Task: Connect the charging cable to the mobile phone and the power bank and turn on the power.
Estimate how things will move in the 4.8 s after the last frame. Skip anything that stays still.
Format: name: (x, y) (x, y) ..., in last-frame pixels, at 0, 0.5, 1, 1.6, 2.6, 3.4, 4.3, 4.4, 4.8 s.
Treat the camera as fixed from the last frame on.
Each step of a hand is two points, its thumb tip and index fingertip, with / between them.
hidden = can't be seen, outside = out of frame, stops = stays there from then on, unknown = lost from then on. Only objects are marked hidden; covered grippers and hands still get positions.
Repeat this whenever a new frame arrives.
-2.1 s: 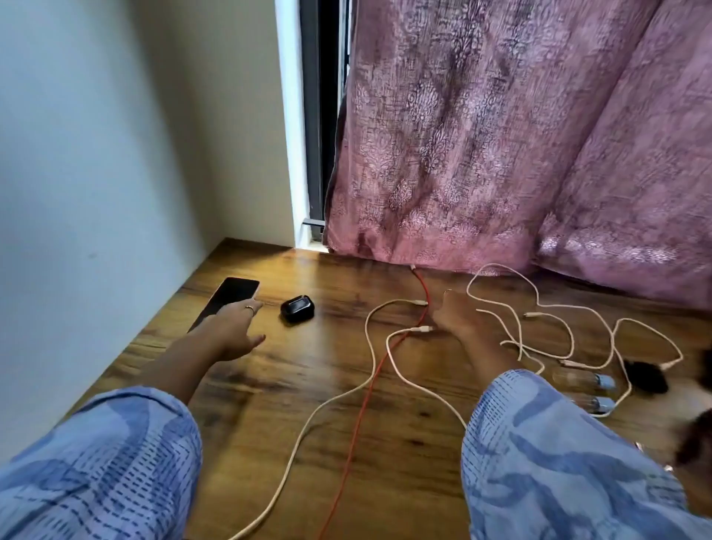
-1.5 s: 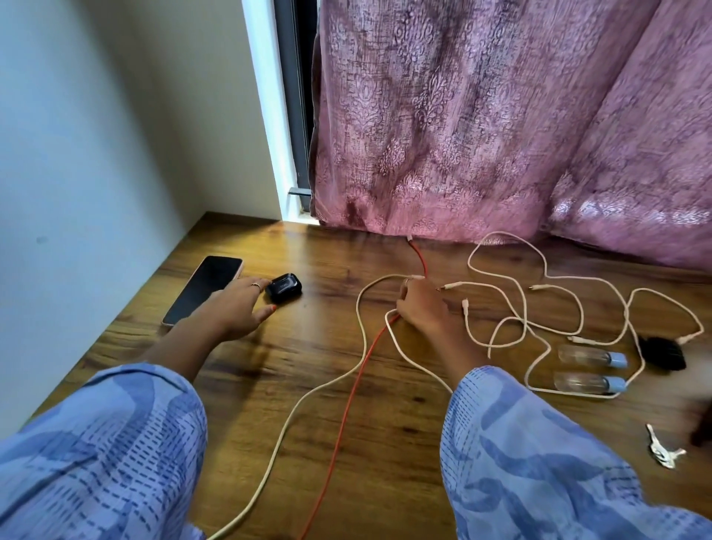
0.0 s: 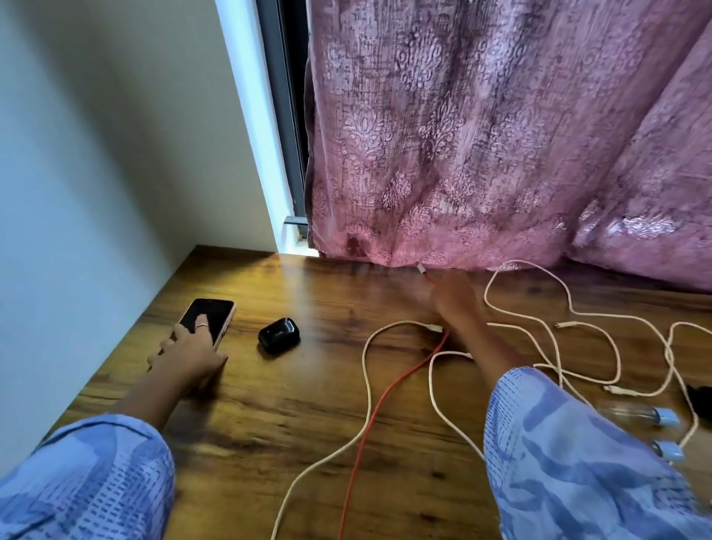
smartphone in pink case: (202, 328) (194, 337) (185, 334) (149, 332) (115, 340) (131, 356) (189, 361) (189, 359) (182, 367)
red charging cable: (373, 418) (348, 435) (310, 507) outside outside outside (217, 530) stops
cream charging cable: (356, 439) (356, 439) (356, 439) (356, 439) (356, 439) (356, 439) (356, 439) (344, 450) (368, 444)
left hand: (227, 353)/(198, 313) (213, 382)/(181, 336) (222, 356)/(174, 329) (209, 297)/(212, 321) (201, 291)/(202, 318) (204, 334)/(203, 354) (228, 373)/(182, 366) (227, 375)/(177, 361) (245, 343)/(204, 305)
right hand: (438, 287)/(444, 286) (477, 202)/(469, 174) (304, 260)/(298, 280) (158, 381)/(152, 407) (153, 384)/(155, 403) (158, 402)/(158, 427) (394, 346)/(408, 338) (399, 328)/(417, 319) (397, 306)/(408, 324)

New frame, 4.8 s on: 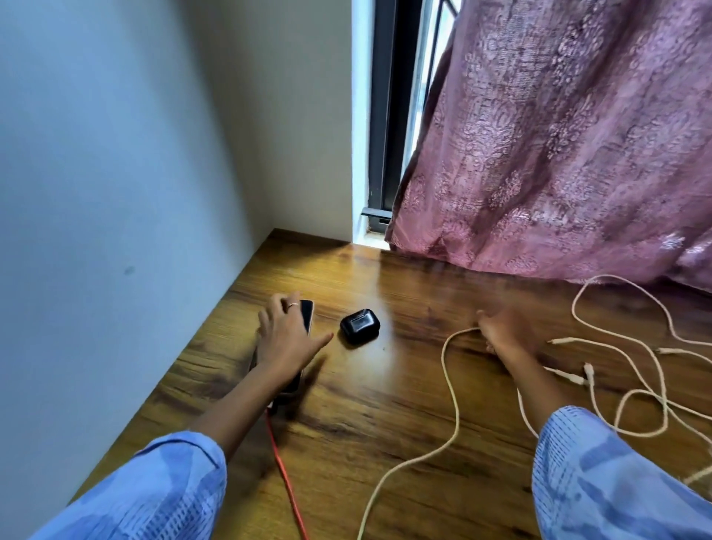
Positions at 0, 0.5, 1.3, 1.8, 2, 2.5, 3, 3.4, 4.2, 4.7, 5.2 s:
small black power bank: (359, 326) (367, 319) (436, 329) (469, 356) (479, 359) (477, 359) (400, 334) (377, 336) stops
cream charging cable: (445, 445) (462, 433) outside outside outside outside (431, 464) (409, 445) (446, 465) stops
left hand: (332, 330)/(294, 288) (379, 330)/(361, 308) (426, 307)/(452, 317) (462, 336)/(478, 327) (484, 344)/(487, 315) (484, 345)/(491, 317) (399, 338)/(393, 317) (378, 346)/(372, 319) (248, 342)/(252, 331) outside outside
right hand: (478, 309)/(486, 329) (486, 317)/(497, 290) (478, 373)/(452, 389) (510, 399)/(476, 410) (520, 407)/(486, 426) (495, 398)/(462, 414) (404, 358)/(419, 323) (383, 363)/(389, 334) (377, 339)/(370, 329) outside outside

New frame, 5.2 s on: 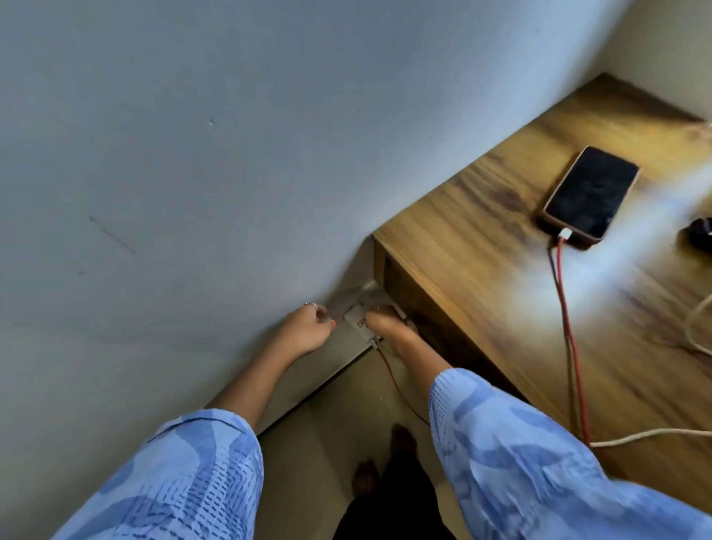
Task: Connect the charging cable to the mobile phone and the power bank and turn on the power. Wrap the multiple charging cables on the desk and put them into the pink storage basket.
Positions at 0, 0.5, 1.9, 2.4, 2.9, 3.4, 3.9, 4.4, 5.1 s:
smartphone in pink case: (591, 194) (591, 194) (591, 194) (591, 194) (595, 186) (593, 189) (641, 155) (679, 123) (591, 195)
left hand: (332, 319)/(324, 310) (338, 319)/(327, 312) (495, 239)/(495, 213) (520, 197)/(513, 168) (534, 168)/(540, 147) (530, 162)/(549, 142) (531, 164)/(550, 139) (548, 151)/(553, 138) (532, 163)/(551, 140)
right hand: (364, 311)/(360, 322) (359, 306)/(354, 306) (594, 267)/(583, 247) (591, 218)/(610, 242) (549, 186)/(636, 201) (552, 189)/(641, 189) (575, 170)/(697, 148) (599, 134)/outside (546, 193)/(637, 202)

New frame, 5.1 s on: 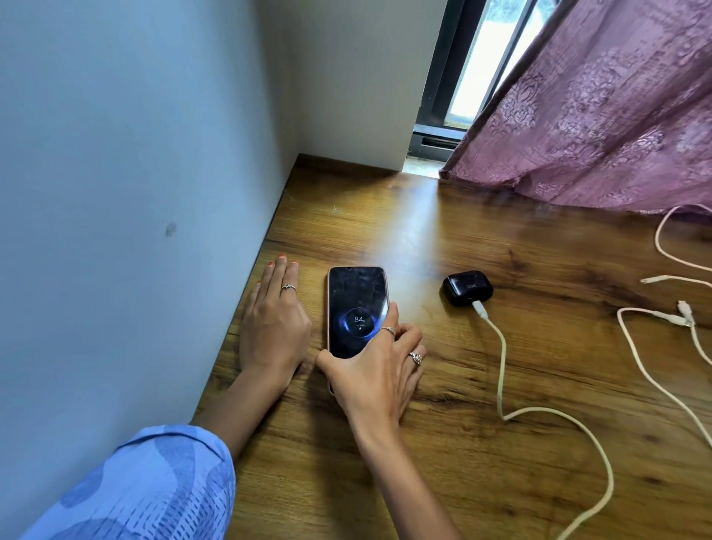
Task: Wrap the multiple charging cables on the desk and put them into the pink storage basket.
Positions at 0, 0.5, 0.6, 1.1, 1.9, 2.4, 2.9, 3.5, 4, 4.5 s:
smartphone in pink case: (358, 320) (369, 332) stops
small black power bank: (467, 287) (467, 287) (467, 287) (461, 289) (510, 274) (514, 270) (468, 286) (440, 283) (435, 280) (435, 280)
left hand: (288, 299)/(290, 261) (291, 298)/(290, 262) (290, 298)/(290, 261) (288, 296)/(290, 260) (285, 296)/(290, 262) (284, 296)/(290, 262) (287, 296)/(291, 263) (286, 295)/(290, 262) (287, 295)/(293, 265) (396, 340)/(393, 305)
right hand: (318, 347)/(396, 300) (492, 288)/(487, 248) (508, 301)/(486, 260) (469, 303)/(445, 270) (509, 282)/(501, 258) (517, 284)/(508, 249) (465, 300)/(464, 271) (443, 301)/(443, 275) (459, 299)/(464, 244) (575, 380)/(559, 404)

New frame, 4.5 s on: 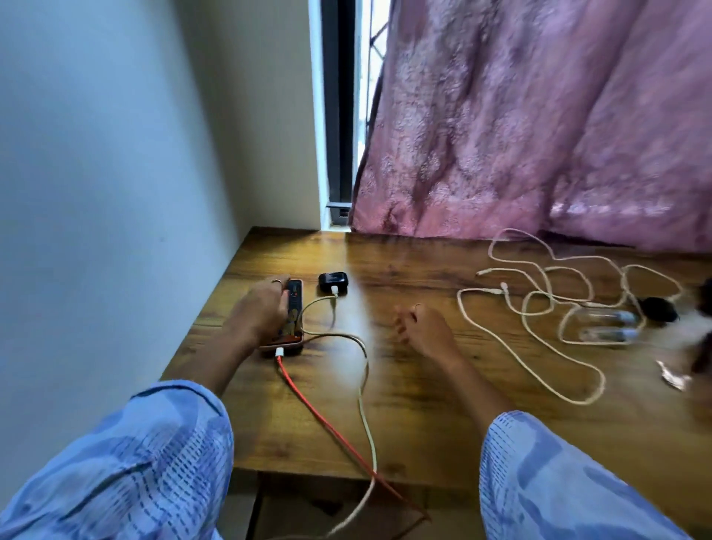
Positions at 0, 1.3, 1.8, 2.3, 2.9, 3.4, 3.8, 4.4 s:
white charging cable: (562, 396) (537, 407) (498, 240) (587, 134) (593, 140) (654, 103) (655, 94) (677, 28)
left hand: (285, 291)/(288, 278) (464, 304)/(464, 287) (506, 207)/(507, 234) (623, 116)/(645, 122) outside outside outside outside
right hand: (396, 308)/(395, 328) (485, 324)/(473, 312) (555, 216)/(545, 214) (681, 136)/(663, 136) (660, 128)/(644, 126) outside outside outside

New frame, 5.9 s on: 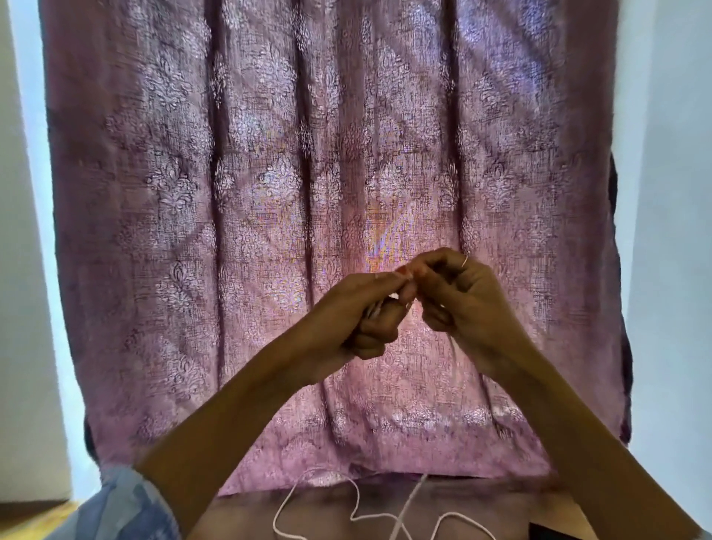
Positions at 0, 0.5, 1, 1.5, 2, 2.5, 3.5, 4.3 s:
white charging cable: (380, 305) (385, 279) (391, 265) (399, 336) (381, 326) (377, 312) (365, 300) (403, 381)
left hand: (404, 270)/(406, 303) (384, 228)/(413, 223) (427, 293)/(433, 236) (402, 316)/(397, 357) (377, 294)/(399, 344) (370, 286)/(401, 298) (395, 313)/(406, 290) (403, 339)/(432, 411)
right hand: (415, 270)/(407, 274) (378, 327)/(361, 337) (391, 345)/(395, 359) (390, 340)/(412, 343) (405, 304)/(406, 328) (393, 337)/(389, 359) (376, 427)/(358, 387) (435, 355)/(417, 350)

